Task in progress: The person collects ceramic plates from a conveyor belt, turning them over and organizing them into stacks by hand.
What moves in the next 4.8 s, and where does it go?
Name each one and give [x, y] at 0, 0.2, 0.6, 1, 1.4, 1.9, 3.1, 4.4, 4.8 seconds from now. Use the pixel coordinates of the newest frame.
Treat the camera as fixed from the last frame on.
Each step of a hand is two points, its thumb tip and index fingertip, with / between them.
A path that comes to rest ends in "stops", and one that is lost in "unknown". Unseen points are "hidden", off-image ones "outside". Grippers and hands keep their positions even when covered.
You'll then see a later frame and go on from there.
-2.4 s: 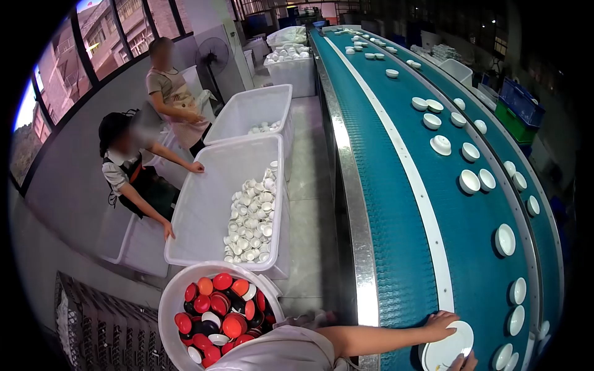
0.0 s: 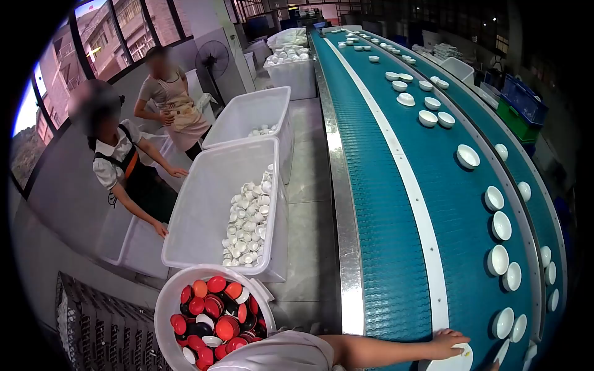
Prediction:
white ceramic plate: [501, 352] [493, 365] [454, 367] [454, 367] [454, 367] hidden hidden hidden hidden
white ceramic plate: hidden hidden hidden [512, 355] [526, 342] [422, 369] [422, 369] hidden hidden
pair of white plates: hidden hidden hidden hidden hidden [506, 368] outside outside outside
left hand: [457, 352]/[468, 340] [467, 340]/[460, 340] [451, 344]/[456, 336] [448, 356]/[457, 343] [453, 348]/[455, 341] [452, 353]/[455, 346] [460, 349]/[459, 353] outside/[456, 368] [485, 358]/[495, 349]
right hand: [491, 364]/[490, 367] outside outside [504, 359]/[515, 354] unknown

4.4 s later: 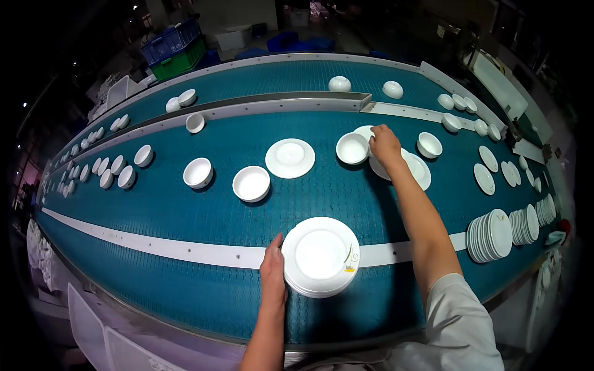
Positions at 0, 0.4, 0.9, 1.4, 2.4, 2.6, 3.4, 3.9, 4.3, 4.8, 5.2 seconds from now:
stack of white plates: [320, 258] [320, 258] [320, 258] [320, 258] [331, 249] [280, 238] [209, 271] [192, 281] stops
white ceramic plate: [290, 158] [313, 145] [279, 172] [368, 290] hidden hidden hidden hidden hidden hidden hidden
pair of white plates: [377, 150] [366, 157] [408, 223] [425, 244] [333, 250] [279, 235] [203, 270] [182, 280] stops
white ceramic plate: [415, 173] [415, 173] [415, 173] [415, 173] [415, 173] [415, 173] [209, 192] [223, 255] [391, 254] [410, 257] hidden
white ceramic plate: [484, 179] [484, 179] [484, 179] [484, 179] [484, 179] [484, 179] [484, 179] [484, 179] [484, 179] [444, 212] [436, 251]
white ceramic plate: [508, 173] [508, 173] [508, 173] [508, 173] [508, 173] [508, 173] [508, 173] [508, 173] [508, 173] [423, 163] [446, 253]
left hand: [275, 250]/[276, 238] [297, 179]/[288, 163] [252, 191]/[247, 183] [330, 246]/[328, 234] [311, 260]/[302, 244] [248, 246]/[248, 233] [172, 280]/[172, 265] [130, 291]/[125, 277] [317, 241]/[302, 219] [378, 239]/[378, 233] [397, 249]/[397, 235]
right hand: [373, 137]/[374, 134] [368, 145]/[381, 138] [429, 219]/[432, 208] [448, 240]/[442, 238] [365, 252]/[353, 244] [312, 235]/[301, 228] [218, 212]/[226, 195] [254, 265]/[239, 244] [379, 246]/[381, 237] [416, 178]/[414, 174] [446, 276]/[445, 263]

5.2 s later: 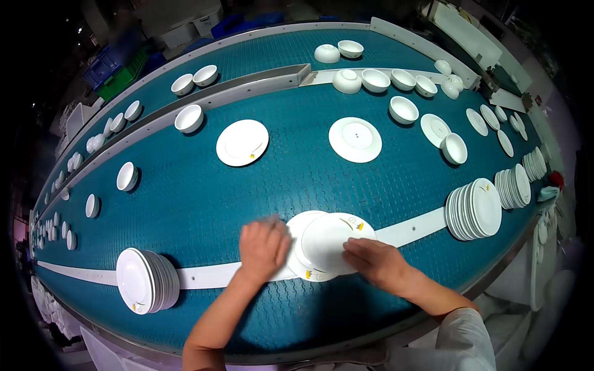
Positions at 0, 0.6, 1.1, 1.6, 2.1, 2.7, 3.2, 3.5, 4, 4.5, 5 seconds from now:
white ceramic plate: [304, 246] [351, 236] hidden hidden hidden hidden hidden hidden hidden hidden hidden
white ceramic plate: [242, 143] [290, 144] [404, 244] hidden hidden hidden hidden hidden hidden hidden hidden
white ceramic plate: [339, 243] [372, 230] hidden hidden hidden hidden hidden hidden hidden hidden hidden
white ceramic plate: [355, 139] [355, 132] [393, 214] [366, 237] [366, 237] hidden hidden hidden hidden hidden hidden
white ceramic plate: [435, 130] [435, 130] [435, 130] [438, 127] [462, 134] [446, 219] [446, 219] [446, 219] hidden hidden hidden
white ceramic plate: [476, 122] [476, 122] [476, 122] [476, 122] [476, 122] [438, 117] [449, 116] [436, 201] [420, 222] [420, 222] hidden
pair of white plates: [489, 117] [489, 117] [489, 117] [489, 117] [489, 117] [489, 117] [489, 117] [489, 117] [413, 104] [457, 191] [451, 213]
white ceramic plate: [505, 143] [505, 143] [505, 143] [505, 143] [505, 143] [505, 143] [505, 143] [505, 143] [505, 143] [505, 143] [406, 142]
left hand: [285, 236]/[280, 221] [285, 161]/[280, 165] [389, 262]/[378, 237] [397, 221]/[386, 204] [417, 216]/[406, 205] [419, 212]/[411, 198] [430, 206]/[413, 200] [421, 206]/[408, 201] [420, 216]/[407, 205] [413, 215]/[400, 204] [427, 215]/[409, 202]
right hand: [357, 267]/[348, 252] [351, 151]/[341, 139] [438, 194]/[431, 192] [420, 137]/[416, 126] [454, 123]/[450, 118] [434, 113]/[434, 109] [452, 126]/[447, 112] [457, 155]/[448, 150] [421, 102]/[424, 101] [452, 168]/[442, 164] [426, 132]/[428, 120]

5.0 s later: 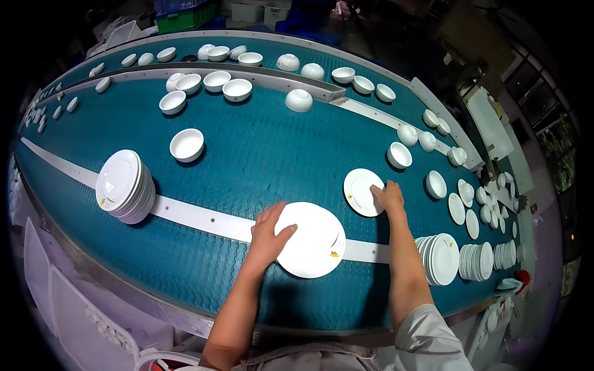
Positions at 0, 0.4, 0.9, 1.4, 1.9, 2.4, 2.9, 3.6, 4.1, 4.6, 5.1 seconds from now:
pair of white plates: [310, 239] [238, 196] [230, 191] [302, 233] [319, 237] hidden hidden hidden hidden hidden hidden
white ceramic plate: [364, 192] [352, 184] [272, 227] hidden hidden hidden hidden hidden hidden hidden hidden
white ceramic plate: [457, 209] [457, 209] [457, 209] [431, 196] [406, 185] [354, 246] [354, 246] hidden hidden hidden hidden
white ceramic plate: [471, 224] [471, 224] [471, 224] [471, 224] [471, 224] [471, 224] [471, 224] [430, 209] [442, 206] [402, 260] [402, 260]
white ceramic plate: [465, 193] [465, 193] [465, 193] [465, 193] [465, 193] [465, 193] [425, 172] [339, 247] [339, 247] hidden hidden
small white bowl: [468, 191] [468, 191] [468, 191] [468, 191] [468, 191] [448, 175] [415, 144] stops
wide white bowl: hidden hidden hidden hidden hidden [482, 207] [482, 207] [482, 207] [482, 207] [478, 203] [452, 163]
left hand: [291, 226]/[284, 206] [215, 193]/[219, 181] [204, 189]/[210, 178] [276, 216]/[277, 200] [291, 213]/[293, 204] [327, 234]/[322, 216] [327, 230]/[323, 217] [373, 240]/[365, 225] [403, 232]/[396, 224] [425, 244]/[413, 232] [443, 246]/[428, 236]
right hand: [373, 185]/[387, 179] [371, 176]/[368, 175] [308, 202]/[308, 194] [413, 193]/[419, 190] [413, 204]/[415, 196] [438, 175]/[443, 178] [410, 174]/[414, 174] [417, 221]/[425, 202] [477, 221]/[477, 216] [477, 200]/[480, 200] [461, 177]/[458, 174]

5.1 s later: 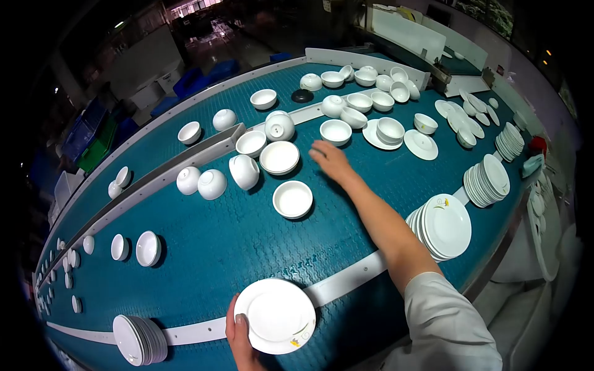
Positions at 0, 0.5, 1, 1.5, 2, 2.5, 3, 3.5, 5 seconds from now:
white ceramic plate: [381, 135] [374, 126] [353, 286] [421, 230] [421, 230] [444, 208] [429, 197] [380, 332] [352, 325]
white ceramic plate: [420, 144] [420, 144] [420, 144] [410, 140] [419, 139] [449, 173] [459, 169] [453, 179] [486, 141]
left hand: [241, 314]/[238, 297] [282, 290]/[276, 275] [277, 285]/[292, 260] [341, 257]/[331, 243] [360, 230]/[355, 221] [397, 218]/[388, 207] [411, 215]/[400, 206] [370, 360]/[362, 355] [478, 143]/[464, 141]
right hand: [317, 152]/[318, 147] [377, 133]/[381, 136] [383, 284]/[375, 275] [394, 145]/[405, 138] [428, 126]/[423, 120] [456, 151]/[445, 149] [461, 151]/[451, 150] [455, 154]/[446, 151] [498, 148]/[495, 141]

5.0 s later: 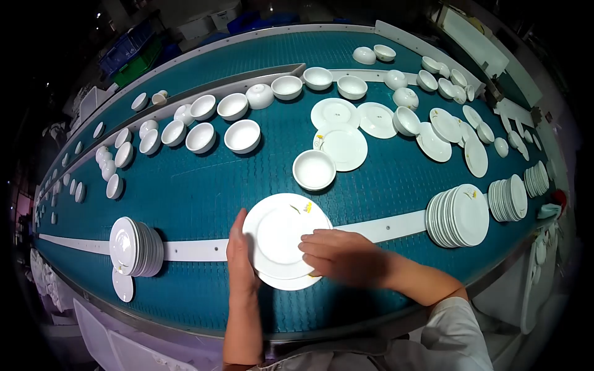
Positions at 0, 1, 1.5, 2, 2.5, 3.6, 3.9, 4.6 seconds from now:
white ceramic plate: [288, 235] [390, 217] hidden hidden hidden hidden hidden hidden
white ceramic plate: [342, 148] [403, 206] [417, 211] [378, 222] [191, 289] [319, 270] stops
white ceramic plate: hidden hidden [458, 182] [479, 184] hidden hidden hidden hidden
white ceramic plate: [378, 120] [378, 120] [378, 120] [377, 114] [381, 120] [374, 222] stops
white ceramic plate: [334, 115] [334, 115] [334, 115] [334, 115] [334, 115] [323, 103] [319, 109] [438, 174]
left hand: [239, 230]/[248, 211] [332, 130]/[320, 122] [409, 169]/[395, 169] [362, 246]/[345, 232] [173, 296]/[170, 296] [337, 220]/[314, 205] [351, 217]/[337, 204] [402, 200]/[402, 189]
right hand: [319, 261]/[311, 247] [442, 208]/[439, 199] [455, 210]/[457, 202] [381, 129]/[378, 119] [395, 126]/[390, 122] [325, 122]/[322, 115] [330, 122]/[324, 118] [462, 138]/[449, 139]

